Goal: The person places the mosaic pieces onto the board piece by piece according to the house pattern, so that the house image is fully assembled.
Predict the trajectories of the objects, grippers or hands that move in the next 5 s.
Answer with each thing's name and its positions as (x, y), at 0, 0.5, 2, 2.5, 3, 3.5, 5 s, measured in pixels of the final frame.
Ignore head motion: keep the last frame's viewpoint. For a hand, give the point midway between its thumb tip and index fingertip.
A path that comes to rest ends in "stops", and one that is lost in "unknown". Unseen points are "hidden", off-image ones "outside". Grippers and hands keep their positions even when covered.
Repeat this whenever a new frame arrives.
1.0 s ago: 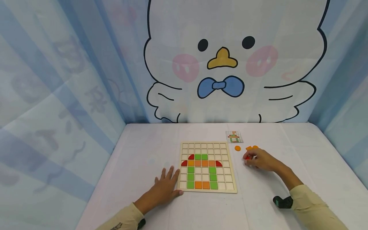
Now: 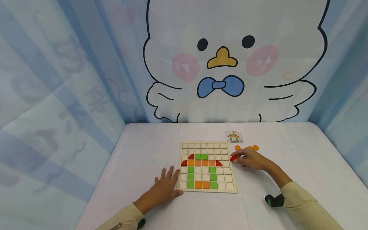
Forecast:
red quarter-circle tile: (233, 158) (223, 156) (213, 156) stops
right hand: (233, 158) (222, 158) (213, 157) (212, 156) (212, 156) (212, 156) (249, 147)

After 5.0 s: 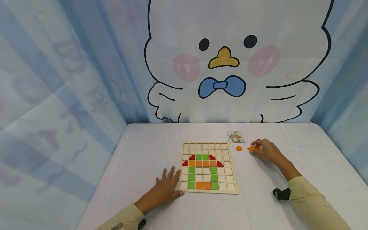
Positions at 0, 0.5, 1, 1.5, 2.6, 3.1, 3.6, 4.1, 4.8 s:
orange square tile: (251, 149) (251, 149) (250, 150) (246, 151) (235, 153) (228, 152) (219, 151) (214, 151) (207, 151)
right hand: (251, 148) (250, 149) (249, 150) (244, 151) (236, 152) (228, 152) (220, 151) (215, 150) (208, 151)

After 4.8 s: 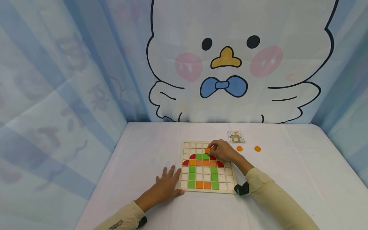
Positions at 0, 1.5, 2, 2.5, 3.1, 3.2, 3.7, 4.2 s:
right hand: (209, 150) (208, 150) (215, 150) (230, 147) (240, 147) stops

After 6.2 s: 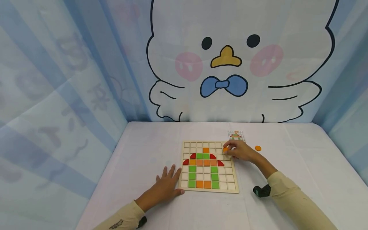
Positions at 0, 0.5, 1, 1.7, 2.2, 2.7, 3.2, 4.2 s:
orange round tile: (225, 149) (219, 148) (214, 146) (208, 145) stops
right hand: (225, 150) (219, 147) (214, 145) (208, 144) (207, 144) (207, 144) (210, 144) (243, 145)

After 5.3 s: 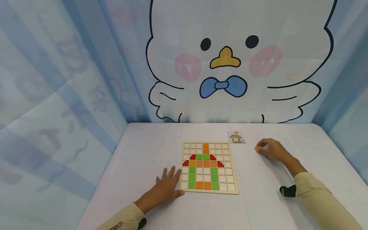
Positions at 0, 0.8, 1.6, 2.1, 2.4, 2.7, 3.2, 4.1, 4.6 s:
orange round tile: (258, 148) (252, 149) (243, 148) (235, 146) (228, 147) (223, 146) (217, 146) (212, 146) (211, 146)
right hand: (256, 148) (251, 149) (242, 149) (234, 146) (228, 147) (223, 146) (217, 145) (213, 145) (214, 145)

